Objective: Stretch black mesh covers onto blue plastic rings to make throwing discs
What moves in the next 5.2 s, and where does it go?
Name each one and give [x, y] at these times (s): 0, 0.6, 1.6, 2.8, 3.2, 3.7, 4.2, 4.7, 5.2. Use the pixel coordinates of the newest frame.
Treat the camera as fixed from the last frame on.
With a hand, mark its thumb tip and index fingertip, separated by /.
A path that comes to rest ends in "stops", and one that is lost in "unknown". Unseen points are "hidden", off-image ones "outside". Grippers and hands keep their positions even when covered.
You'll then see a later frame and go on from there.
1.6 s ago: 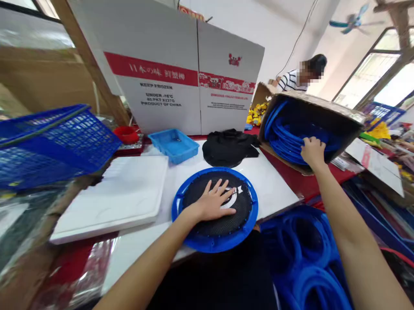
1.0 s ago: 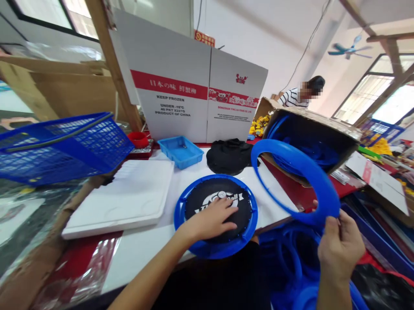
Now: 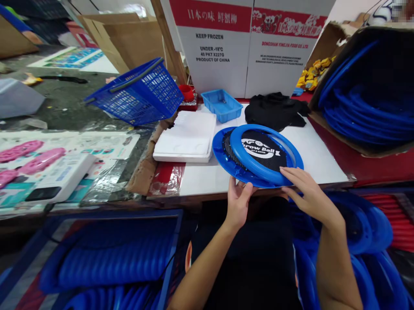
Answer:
blue disc with black Throw Ball mesh: [252, 158] [258, 169] [265, 173] [268, 173] [269, 172] [272, 170] [265, 185] [260, 182] [256, 181]
blue plastic cover ring: [267, 153] [267, 146] [265, 166] [271, 168] [272, 168] [272, 168] [265, 185] [261, 181] [256, 180]
left hand: [251, 180]/[243, 168] [278, 195]/[260, 172] [297, 194]/[270, 164] [302, 202]/[278, 177] [298, 200]/[279, 182] [265, 183]/[265, 190] [256, 210]/[249, 201] [252, 208]/[244, 197] [250, 210]/[243, 198]
right hand: [283, 187]/[278, 169] [309, 185]/[310, 160] [309, 195]/[287, 173] [311, 204]/[297, 185] [312, 204]/[295, 185] [276, 210]/[266, 200] [302, 209]/[298, 199] [294, 206]/[293, 197] [296, 199]/[292, 193]

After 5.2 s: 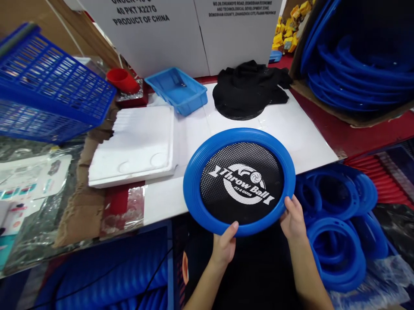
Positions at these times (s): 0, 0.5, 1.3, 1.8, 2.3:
right hand: [285, 196]/[281, 187] [281, 196]/[280, 185] [280, 185]/[281, 186] [280, 186]/[287, 182] [275, 188]/[292, 174]

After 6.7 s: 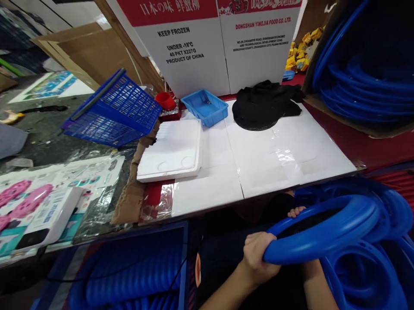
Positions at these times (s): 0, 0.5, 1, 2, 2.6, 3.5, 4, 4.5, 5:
blue disc with black Throw Ball mesh: [320, 230] [291, 228] [283, 230] [282, 251] [274, 245] [269, 238] [274, 241] [276, 230] [267, 234]
blue plastic cover ring: [320, 228] [291, 226] [283, 226] [282, 248] [274, 243] [269, 235] [274, 238] [276, 227] [267, 233]
left hand: [278, 250]/[279, 242] [256, 237]/[258, 223] [272, 256]/[256, 221] [282, 278]/[279, 241] [261, 275]/[258, 238] [276, 267]/[270, 231] [267, 266]/[263, 232] [248, 262]/[251, 211] [294, 272]/[272, 228]
right hand: [309, 209]/[301, 214] [348, 208]/[320, 208] [345, 231]/[309, 215] [293, 271]/[294, 241] [293, 268]/[296, 227] [296, 255]/[294, 225] [298, 251]/[300, 224] [325, 238]/[318, 213] [286, 245]/[279, 222]

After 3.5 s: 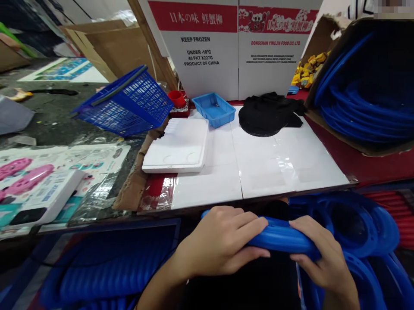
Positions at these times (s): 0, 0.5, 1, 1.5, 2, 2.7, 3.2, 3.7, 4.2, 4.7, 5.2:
blue disc with black Throw Ball mesh: [267, 234] [272, 236] [274, 227] [264, 232] [269, 224] [256, 211] [258, 196] [257, 199] [277, 218] [285, 231] [268, 176]
blue plastic cover ring: [267, 232] [272, 233] [274, 224] [264, 230] [269, 221] [256, 211] [258, 196] [257, 199] [277, 218] [285, 229] [268, 176]
left hand: [273, 258]/[269, 227] [265, 255]/[263, 225] [248, 250]/[254, 206] [287, 267]/[269, 227] [259, 233]/[263, 210] [251, 178]/[242, 177] [257, 145]/[244, 155] [254, 153]/[253, 150] [284, 230]/[276, 210] [262, 249]/[260, 215] [218, 191]/[225, 175]
right hand: [290, 253]/[290, 225] [292, 248]/[296, 223] [318, 240]/[313, 216] [281, 243]/[277, 221] [281, 233]/[280, 211] [303, 184]/[296, 186] unknown

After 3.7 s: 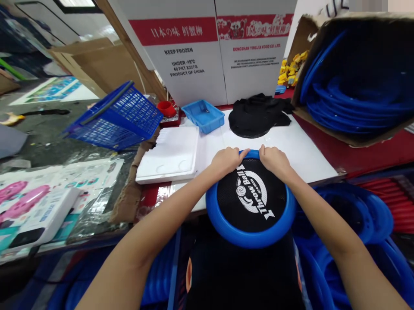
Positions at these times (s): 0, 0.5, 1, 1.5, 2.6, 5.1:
blue disc with black Throw Ball mesh: [251, 199] [265, 216] [268, 227] [256, 177] [274, 211] [259, 197]
blue plastic cover ring: [251, 199] [265, 216] [268, 226] [256, 177] [274, 211] [259, 197]
left hand: [243, 156]/[243, 152] [271, 227]/[265, 208] [246, 247]/[244, 215] [207, 196]/[215, 180] [243, 218]/[249, 197] unknown
right hand: [262, 149]/[263, 154] [274, 214]/[275, 208] [300, 239]/[303, 213] [317, 197]/[306, 188] [314, 218]/[313, 200] [331, 209]/[321, 193]

